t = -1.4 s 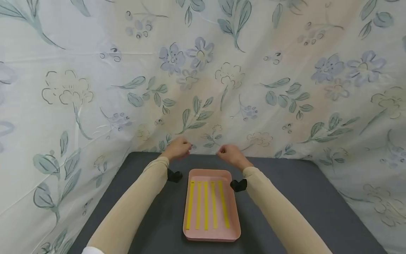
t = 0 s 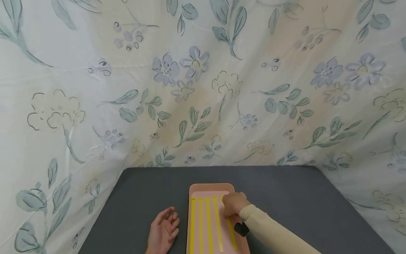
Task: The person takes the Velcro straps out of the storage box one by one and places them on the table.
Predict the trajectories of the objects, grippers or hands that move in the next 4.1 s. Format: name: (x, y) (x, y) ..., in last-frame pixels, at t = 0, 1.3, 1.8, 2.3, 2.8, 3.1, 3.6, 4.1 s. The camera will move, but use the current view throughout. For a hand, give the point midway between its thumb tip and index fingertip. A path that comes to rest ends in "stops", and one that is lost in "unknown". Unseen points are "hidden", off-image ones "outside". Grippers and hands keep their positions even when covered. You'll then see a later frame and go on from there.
yellow Velcro strap: (230, 223) (235, 220) (238, 223) (241, 213) (235, 193) (238, 185) (249, 179) (256, 187)
left hand: (171, 210) (178, 211) stops
right hand: (229, 214) (231, 214) (230, 211) (233, 206) (233, 187) (237, 179) (250, 172) (256, 179)

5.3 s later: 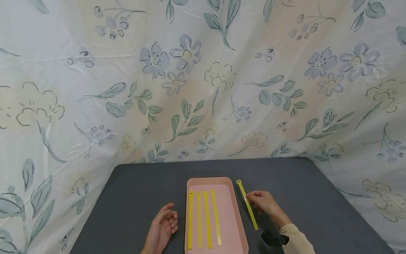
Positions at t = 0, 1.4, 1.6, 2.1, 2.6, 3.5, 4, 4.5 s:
right hand: (248, 199) (249, 205) (250, 206) (250, 204) (248, 188) (221, 180) (213, 198) (217, 208)

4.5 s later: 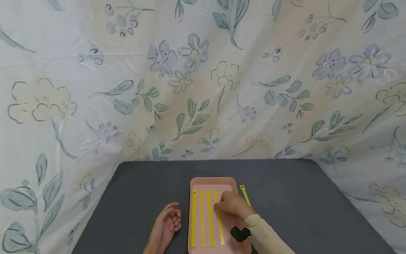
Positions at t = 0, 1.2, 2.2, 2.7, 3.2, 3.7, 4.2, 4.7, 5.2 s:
yellow Velcro strap: (219, 217) (225, 214) (220, 204) (220, 199) (223, 191) (226, 183) (231, 180) (240, 177) (253, 175)
right hand: (221, 208) (225, 204) (220, 197) (220, 190) (222, 182) (225, 174) (231, 170) (239, 167) (252, 165)

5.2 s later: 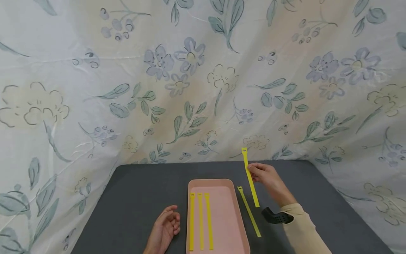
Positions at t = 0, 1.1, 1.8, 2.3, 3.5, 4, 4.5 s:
yellow Velcro strap: (250, 178) (262, 191) (263, 203) (261, 204) (259, 209) stops
left hand: (175, 209) (175, 209) (175, 208) (175, 208) (189, 223) (189, 217) (185, 215)
right hand: (249, 167) (260, 183) (260, 194) (259, 197) (259, 204) stops

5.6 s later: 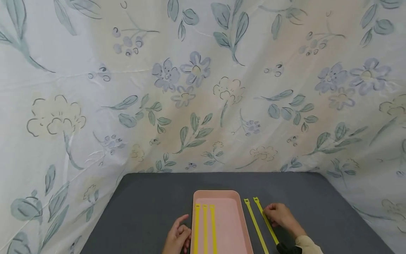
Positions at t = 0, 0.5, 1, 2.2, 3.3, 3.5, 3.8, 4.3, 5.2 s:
right hand: (266, 214) (256, 196) (238, 181) (215, 204) (214, 226) (214, 227) (215, 228) (217, 226) (218, 224)

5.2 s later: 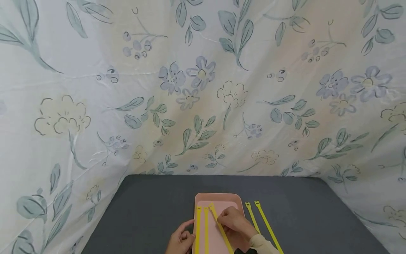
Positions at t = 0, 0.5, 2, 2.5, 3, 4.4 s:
yellow Velcro strap: (222, 231) (221, 224) (232, 202) (241, 200) (249, 196) (280, 207)
right hand: (221, 225) (219, 217) (231, 192) (240, 190) (249, 187) (279, 196)

